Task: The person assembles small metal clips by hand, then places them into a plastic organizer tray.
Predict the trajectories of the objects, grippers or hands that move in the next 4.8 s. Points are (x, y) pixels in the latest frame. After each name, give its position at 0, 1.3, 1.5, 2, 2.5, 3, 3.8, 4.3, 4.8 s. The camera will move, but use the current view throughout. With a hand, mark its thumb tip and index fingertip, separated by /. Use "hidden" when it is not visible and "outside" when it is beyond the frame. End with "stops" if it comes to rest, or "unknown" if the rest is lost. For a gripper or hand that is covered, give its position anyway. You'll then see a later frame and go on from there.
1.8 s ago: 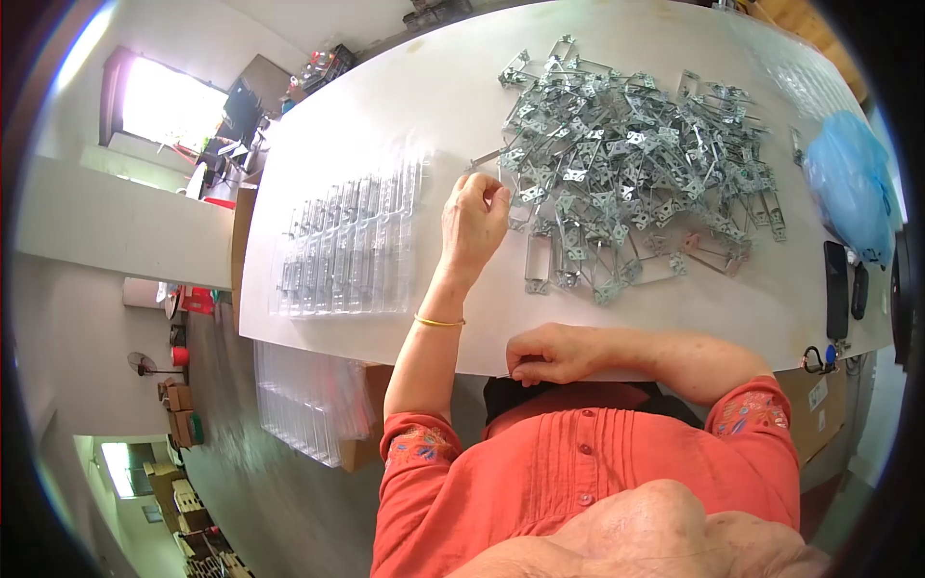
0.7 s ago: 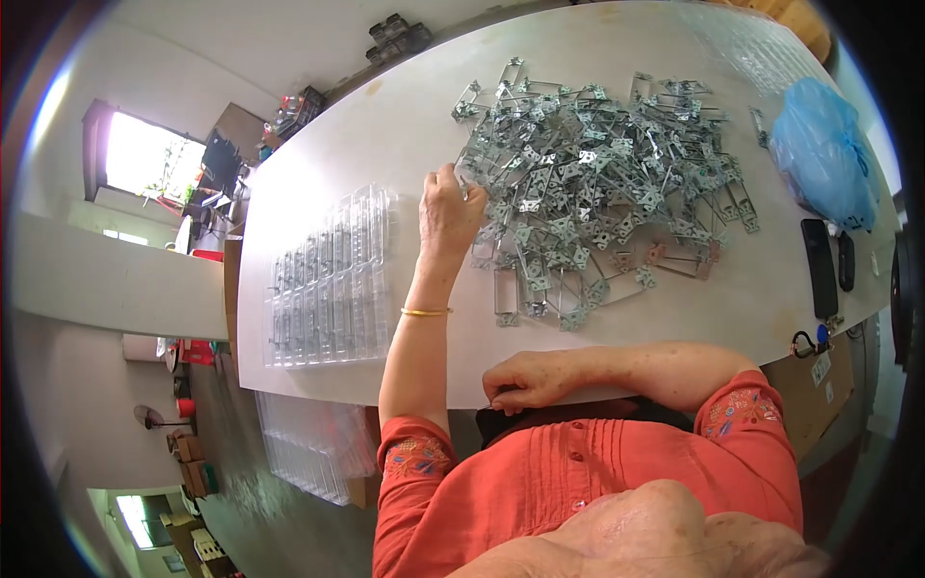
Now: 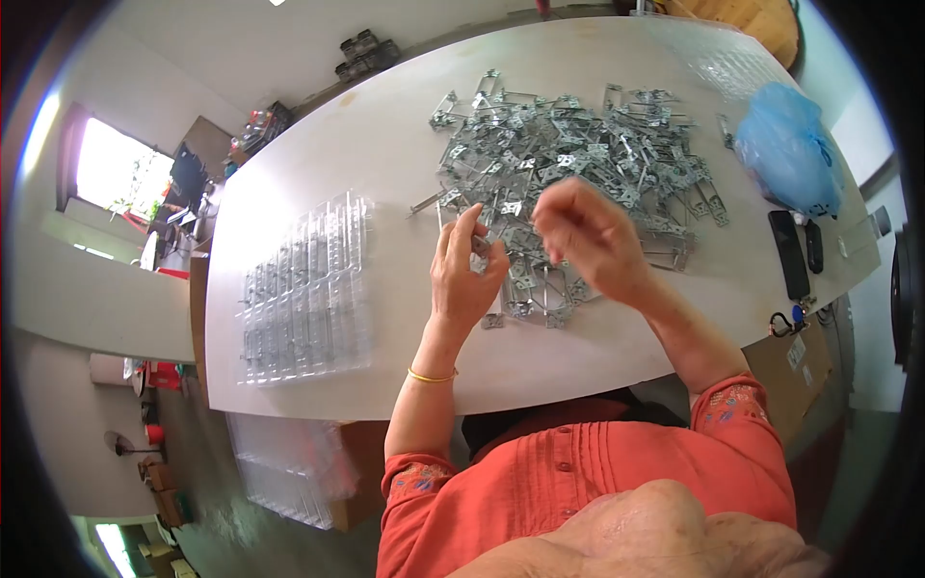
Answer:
metal wire clip with end plates: (481, 249) (515, 268) (509, 254) (518, 260) (527, 259) (535, 270) (523, 257) (531, 271) (551, 291)
thin metal pin tool: hidden hidden (548, 223) (538, 239) (530, 246) (532, 245) stops
left hand: (489, 245)/(479, 207) (498, 252)/(515, 271) (488, 246)/(503, 266) (510, 257)/(523, 271) (528, 278)/(529, 277) (526, 278)/(532, 288) (504, 261)/(513, 276) (518, 282)/(520, 287) (536, 299)/(537, 301)
right hand: (537, 236)/(536, 229) (556, 251)/(558, 245) (559, 236)/(562, 229) (551, 247)/(553, 243) (548, 258)/(539, 251) (569, 225)/(568, 225) (547, 252)/(547, 251) (547, 242)/(536, 249) (551, 244)/(555, 252)

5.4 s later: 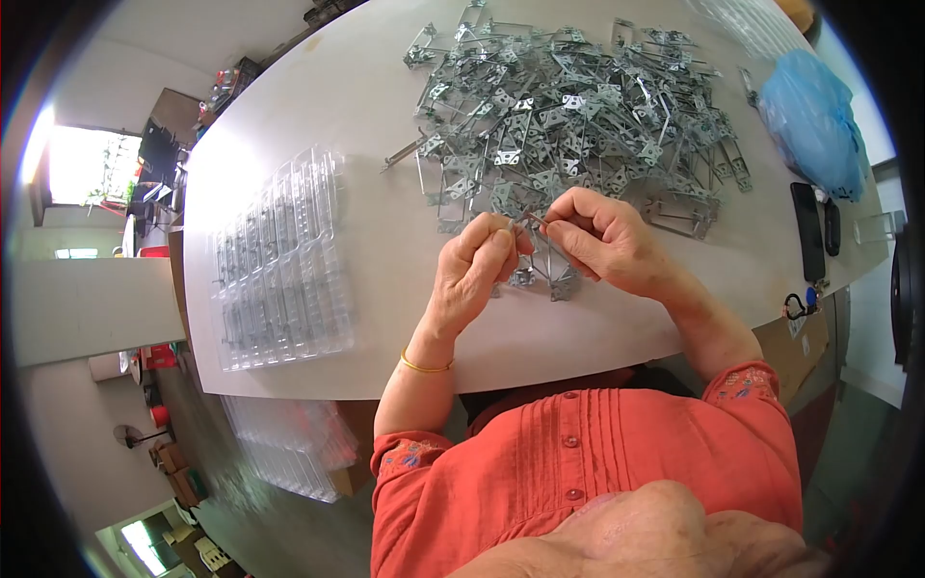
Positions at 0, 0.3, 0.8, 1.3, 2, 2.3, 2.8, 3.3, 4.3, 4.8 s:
metal wire clip with end plates: (520, 231) (529, 232) (523, 239) (499, 232) (519, 235) (521, 234) (529, 246) (553, 269) (532, 243) (551, 268)
thin metal pin tool: (538, 220) (539, 224) (540, 232) (542, 209) (538, 223) (540, 226) (535, 228) (548, 237) stops
left hand: (502, 235)/(517, 250) (513, 243)/(519, 251) (514, 244)/(521, 245) (513, 271)/(500, 196) (515, 241)/(535, 231) (518, 245)/(521, 229) (538, 264)/(526, 238) (549, 290)/(543, 260) (524, 257)/(533, 240) (545, 285)/(548, 262)

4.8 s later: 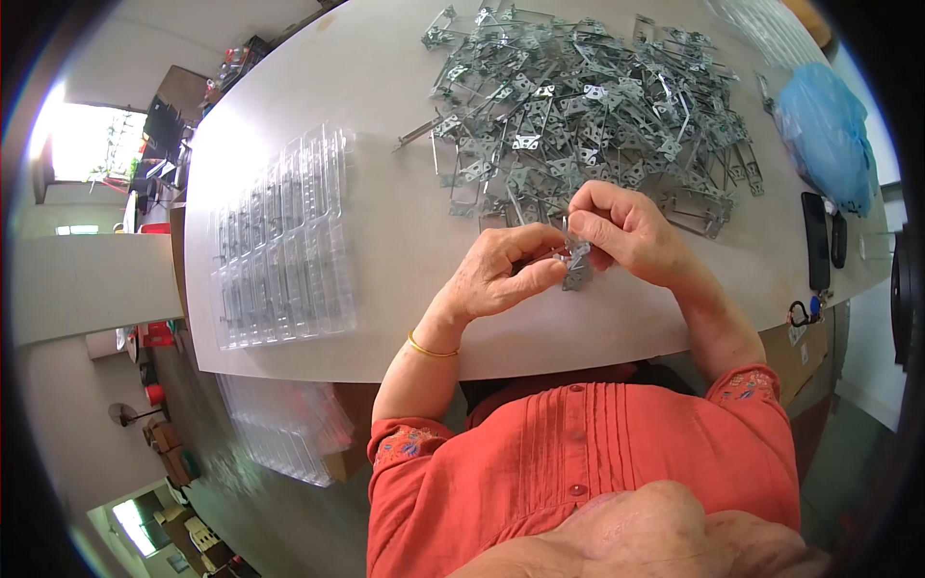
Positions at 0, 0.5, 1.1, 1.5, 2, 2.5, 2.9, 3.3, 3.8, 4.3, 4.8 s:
metal wire clip with end plates: (567, 256) (532, 222) (543, 230) (500, 198) (540, 187) (533, 207) (540, 206) (555, 216) (548, 219) (536, 208) (558, 221)
thin metal pin tool: (565, 224) (557, 211) (562, 214) (565, 200) (581, 176) (568, 191) (565, 194) (564, 201) (599, 158) (562, 194) (568, 195)
left hand: (561, 272)/(563, 250) (519, 216)/(544, 227) (555, 258)/(550, 226) (509, 227)/(511, 177) (527, 246)/(528, 181) (513, 209)/(530, 217) (524, 218)/(536, 218) (540, 235)/(546, 228) (529, 226)/(540, 231) (520, 218)/(534, 212) (538, 241)/(545, 242)
right hand: (575, 215)/(575, 226) (572, 219)/(569, 221) (570, 216)/(564, 231) (575, 212)/(571, 221) (592, 189)/(587, 192) (582, 208)/(582, 202) (579, 210)/(581, 201) (577, 209)/(566, 199) (608, 173)/(602, 175) (576, 202)/(571, 205) (584, 188)/(565, 205)

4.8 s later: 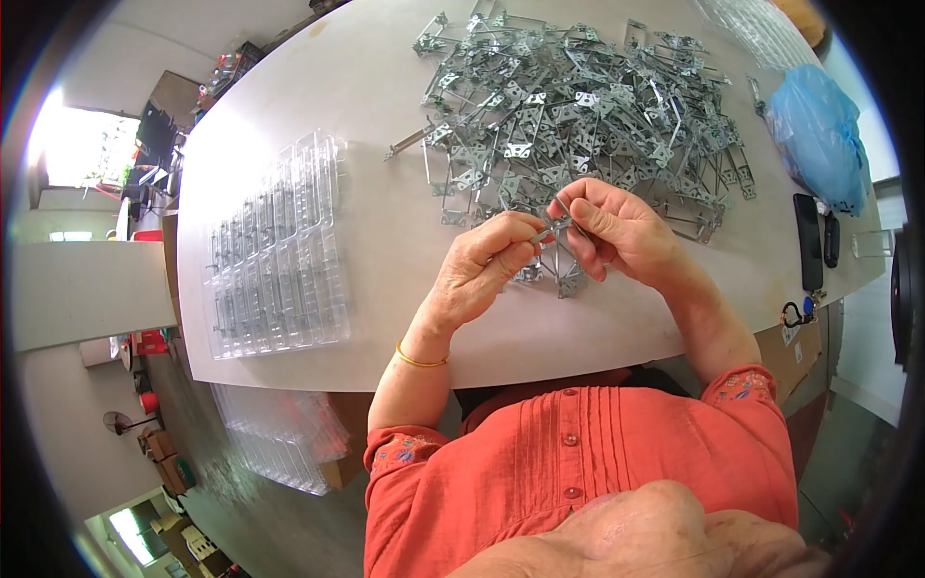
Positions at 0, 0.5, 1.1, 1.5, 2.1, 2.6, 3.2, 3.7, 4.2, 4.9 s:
metal wire clip with end plates: (551, 230) (528, 223) (547, 227) (545, 220) (526, 200) (367, 201) (283, 213) (287, 213) (300, 202) (300, 202)
thin metal pin tool: (561, 204) (583, 173) (558, 221) (577, 184) (556, 228) (525, 292) (512, 312) (519, 302) (513, 328) (513, 333)
left hand: (531, 250)/(538, 251) (515, 229)/(529, 226) (532, 241)/(535, 238) (528, 243)/(532, 236) (538, 248)/(533, 233) (364, 244)/(359, 237) (282, 220)/(282, 216) (283, 215)/(281, 206) (409, 157)/(402, 165) (437, 144)/(434, 159)
right hand: (576, 197)/(557, 214) (592, 187)/(585, 193) (565, 215)/(560, 232) (585, 196)/(577, 203) (567, 234)/(562, 229) (542, 280)/(535, 273) (525, 312)/(519, 305) (533, 304)/(529, 297) (529, 331)/(525, 322) (530, 339)/(528, 326)

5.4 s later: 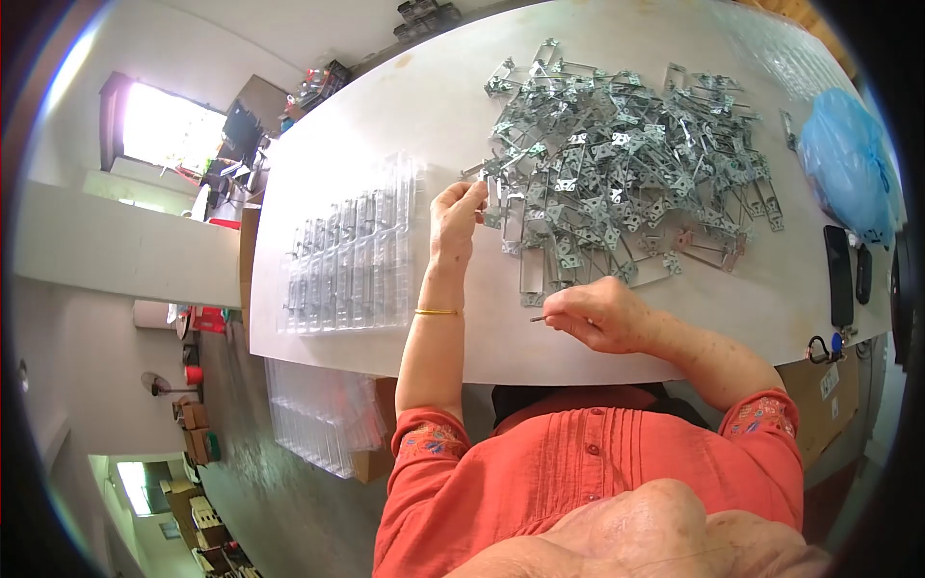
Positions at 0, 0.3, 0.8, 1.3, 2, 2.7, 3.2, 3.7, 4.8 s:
metal wire clip with end plates: (493, 195) (488, 204) (510, 225) (504, 220) (518, 223) (499, 223) (502, 221) (515, 218) (503, 224)
thin metal pin tool: (539, 318) (540, 316) (566, 219) (517, 190) (522, 206) (524, 201) (525, 201) (526, 203) (524, 210)
left hand: (482, 183)/(487, 195) (469, 189)/(481, 192) (511, 209)/(518, 208) (488, 201)/(509, 191) (530, 228)/(526, 206) (484, 209)/(501, 197) (488, 211)/(502, 198) (508, 223)/(517, 207) (491, 211)/(500, 203)
right hand: (551, 326)/(550, 315) (555, 325)/(552, 315) (579, 234)/(580, 231) (532, 196)/(533, 190) (534, 206)/(534, 204) (534, 206)/(539, 210) (534, 207)/(540, 210) (532, 202)/(533, 205) (537, 215)/(539, 218)

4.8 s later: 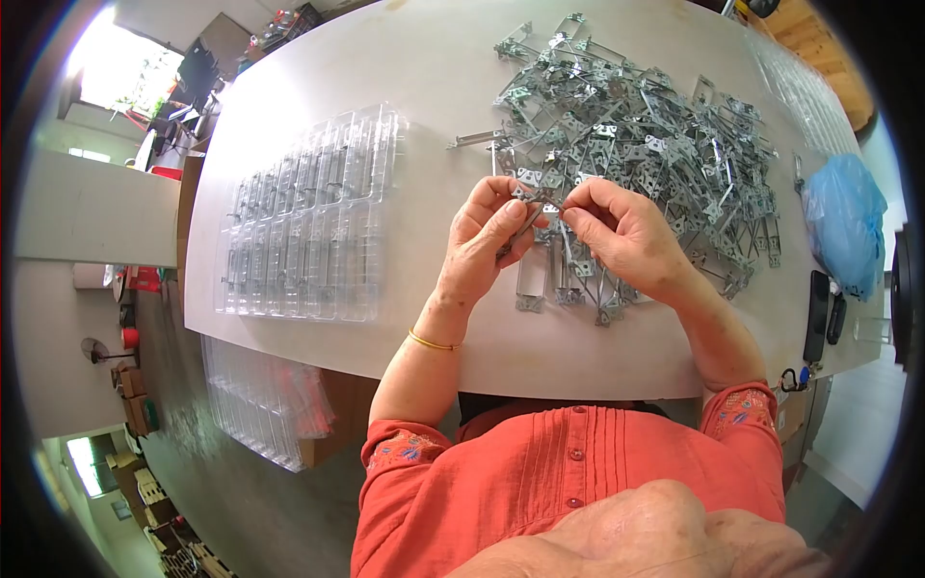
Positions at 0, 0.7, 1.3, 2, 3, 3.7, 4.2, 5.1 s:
metal wire clip with end plates: (520, 217) (525, 210) (521, 214) (507, 195) (537, 210) (547, 207) (547, 207) (567, 226)
thin metal pin tool: (555, 207) (558, 208) (565, 198) (553, 212) (577, 186) (580, 192) (581, 191) (579, 200)
left hand: (516, 202)/(524, 192) (516, 208)/(525, 189) (517, 210)/(532, 173) (482, 216)/(502, 153) (519, 207)/(540, 219) (529, 210)/(548, 213) (532, 214)/(547, 220) (560, 242)/(561, 243)
right hand: (572, 217)/(570, 220) (573, 218)/(560, 210) (580, 209)/(574, 215) (563, 210)/(558, 207) (592, 197)/(596, 192) (592, 199)/(593, 186) (594, 203)/(595, 188) (592, 192)/(591, 194)

